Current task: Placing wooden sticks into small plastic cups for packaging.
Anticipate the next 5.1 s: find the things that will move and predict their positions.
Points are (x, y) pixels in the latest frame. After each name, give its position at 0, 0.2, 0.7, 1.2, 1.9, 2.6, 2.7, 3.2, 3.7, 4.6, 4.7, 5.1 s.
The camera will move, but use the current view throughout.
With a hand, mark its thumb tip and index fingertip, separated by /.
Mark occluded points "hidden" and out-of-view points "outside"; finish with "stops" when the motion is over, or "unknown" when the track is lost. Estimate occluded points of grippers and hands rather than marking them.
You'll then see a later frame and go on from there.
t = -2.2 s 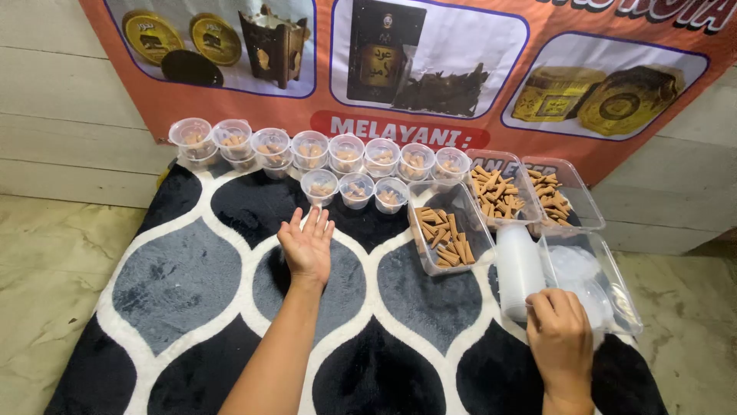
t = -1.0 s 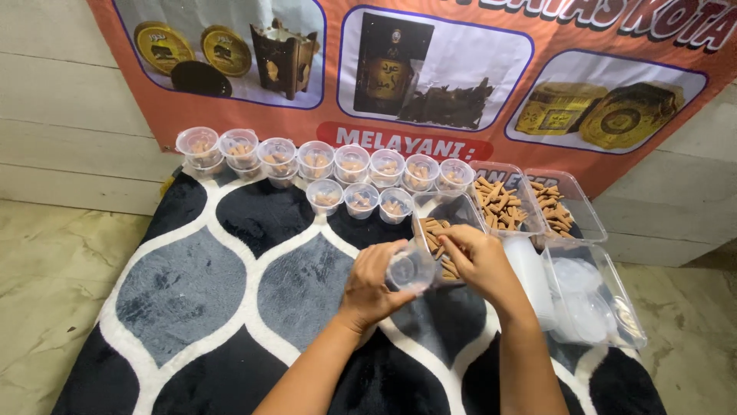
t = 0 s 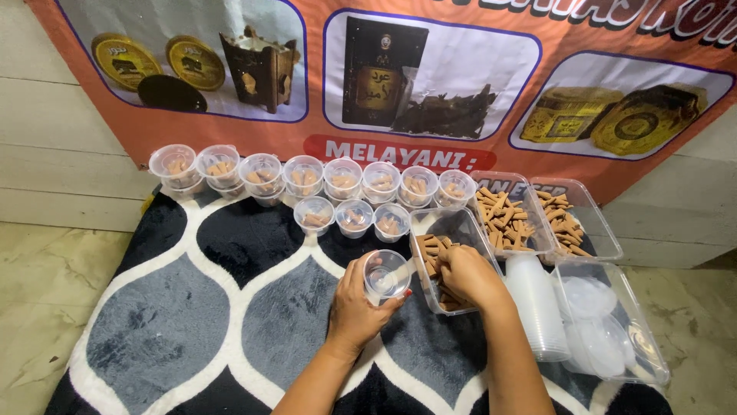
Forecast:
brown cone-shaped stick: hidden hidden (443, 274) (383, 284) (383, 288) (384, 288) (384, 288) (385, 289) (385, 289) (386, 290) (385, 290) hidden
brown cone-shaped stick: hidden hidden hidden hidden hidden hidden hidden (414, 260) (384, 278) (389, 282) stops
right hand: (453, 272)/(443, 277) (454, 271)/(442, 279) (461, 264)/(453, 270) (396, 297)/(397, 300) (454, 279)/(447, 281) (455, 279)/(451, 286) (451, 278)/(448, 286) (432, 276)/(425, 283) (389, 288)/(388, 296) (444, 272)/(435, 278) (449, 271)/(440, 276) (416, 294)/(413, 304)

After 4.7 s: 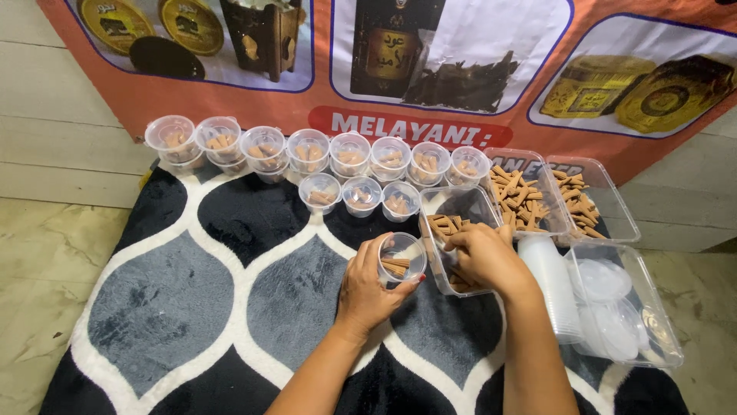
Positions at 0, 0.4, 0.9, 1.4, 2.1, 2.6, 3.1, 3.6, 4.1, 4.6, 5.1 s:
right hand: (459, 251)/(449, 256) (425, 275)/(422, 284) (466, 252)/(452, 257) (466, 257)/(461, 258) (411, 260)/(417, 268) (476, 255)/(469, 263) (458, 271)/(467, 276) (461, 258)/(466, 258) (463, 242)/(453, 248) (614, 287)/(623, 278) (640, 265)/(634, 271)

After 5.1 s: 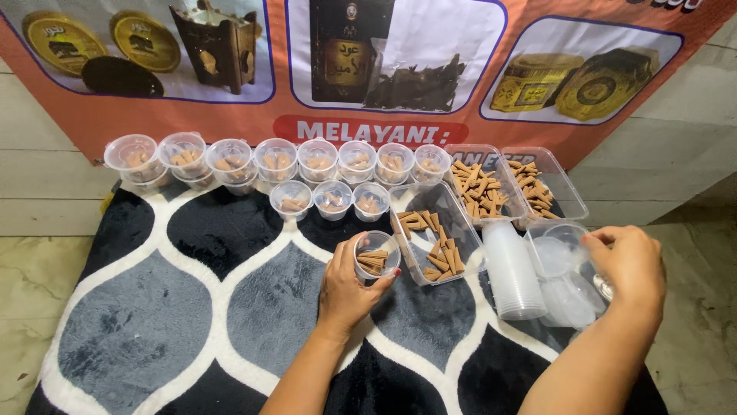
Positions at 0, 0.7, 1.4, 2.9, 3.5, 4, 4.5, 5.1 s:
small clear plastic cup: (377, 256) (376, 257) (373, 256) (372, 247) (360, 261) (352, 257) stops
round clear plastic lid: (567, 246) (378, 253) (373, 253) (371, 244) (359, 257) (352, 254) stops
left hand: (395, 270)/(367, 233) (389, 274)/(364, 230) (357, 245)/(358, 234) (356, 249)/(340, 237) (347, 253)/(354, 237) (339, 246)/(345, 233) stops
right hand: (590, 238)/(587, 244) (397, 251)/(395, 241) (391, 248)/(391, 236) (389, 244)/(388, 238) (369, 253)/(376, 238) (367, 254)/(359, 238) (370, 252)/(361, 236) (372, 249)/(363, 236)

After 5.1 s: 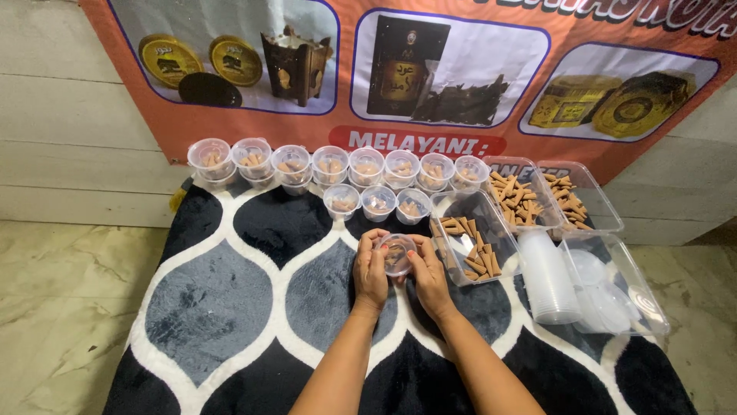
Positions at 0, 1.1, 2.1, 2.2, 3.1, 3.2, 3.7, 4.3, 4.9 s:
right hand: (413, 249)/(404, 237) (411, 248)/(403, 239) (398, 264)/(406, 230) (401, 259)/(399, 233) (415, 250)/(416, 249) (408, 249)/(411, 250) (409, 250)/(417, 242) (405, 252)/(412, 248) (408, 248)/(414, 241)

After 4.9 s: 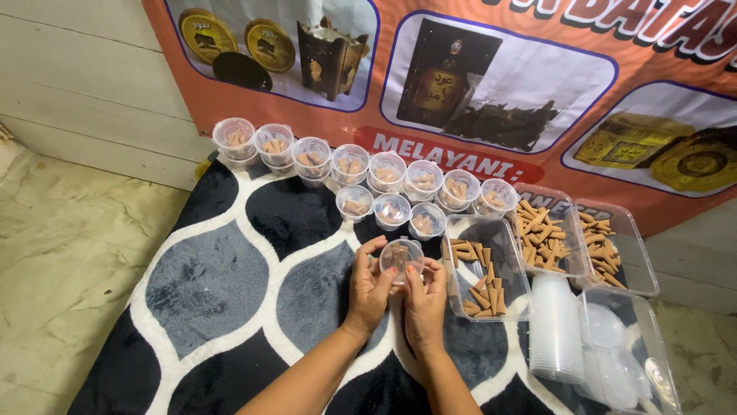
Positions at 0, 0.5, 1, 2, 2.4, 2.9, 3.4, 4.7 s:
small clear plastic cup: (401, 262) (402, 262) (400, 262) (404, 261) (403, 262) (401, 265) (404, 266) (306, 216)
round clear plastic lid: (401, 259) (402, 260) (400, 260) (404, 259) (403, 260) (401, 263) (404, 263) (306, 214)
left hand: (390, 270)/(383, 244) (393, 271)/(382, 243) (393, 271)/(380, 256) (395, 272)/(379, 253) (394, 268)/(384, 252) (389, 264)/(387, 252) (392, 267)/(389, 246) (295, 222)/(285, 215)

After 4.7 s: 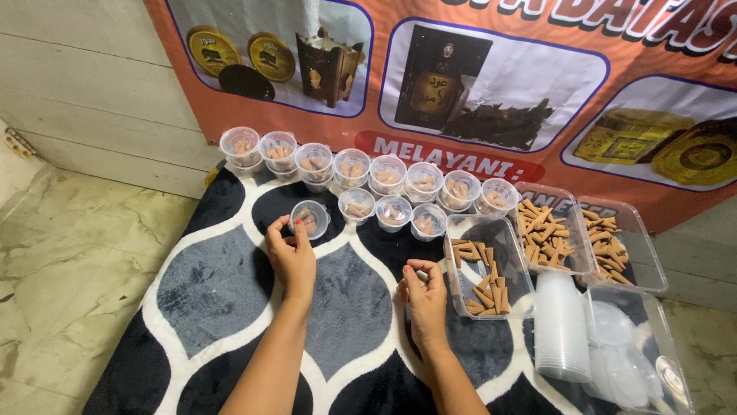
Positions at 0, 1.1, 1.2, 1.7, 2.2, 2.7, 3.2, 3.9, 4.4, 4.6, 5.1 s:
small clear plastic cup: (309, 220) (318, 206) stops
round clear plastic lid: (309, 218) (319, 202) stops
left hand: (297, 226)/(288, 220) (280, 266)/(280, 261) (272, 301)/(267, 285) (321, 346)/(306, 311) (365, 300)/(349, 287) (366, 301)/(349, 287) (364, 302)/(348, 288) (371, 300)/(360, 282) (371, 270)/(364, 271) (373, 267)/(368, 266) (374, 266)/(370, 265)
right hand: (408, 268)/(410, 266) (401, 270)/(400, 269) (400, 272)/(399, 275) (392, 277)/(393, 283) (391, 275)/(392, 276) (384, 278)/(387, 279) (383, 278)/(385, 280) (379, 282)/(381, 285) (512, 351)/(518, 362) (546, 363)/(546, 371) (550, 355)/(539, 376)

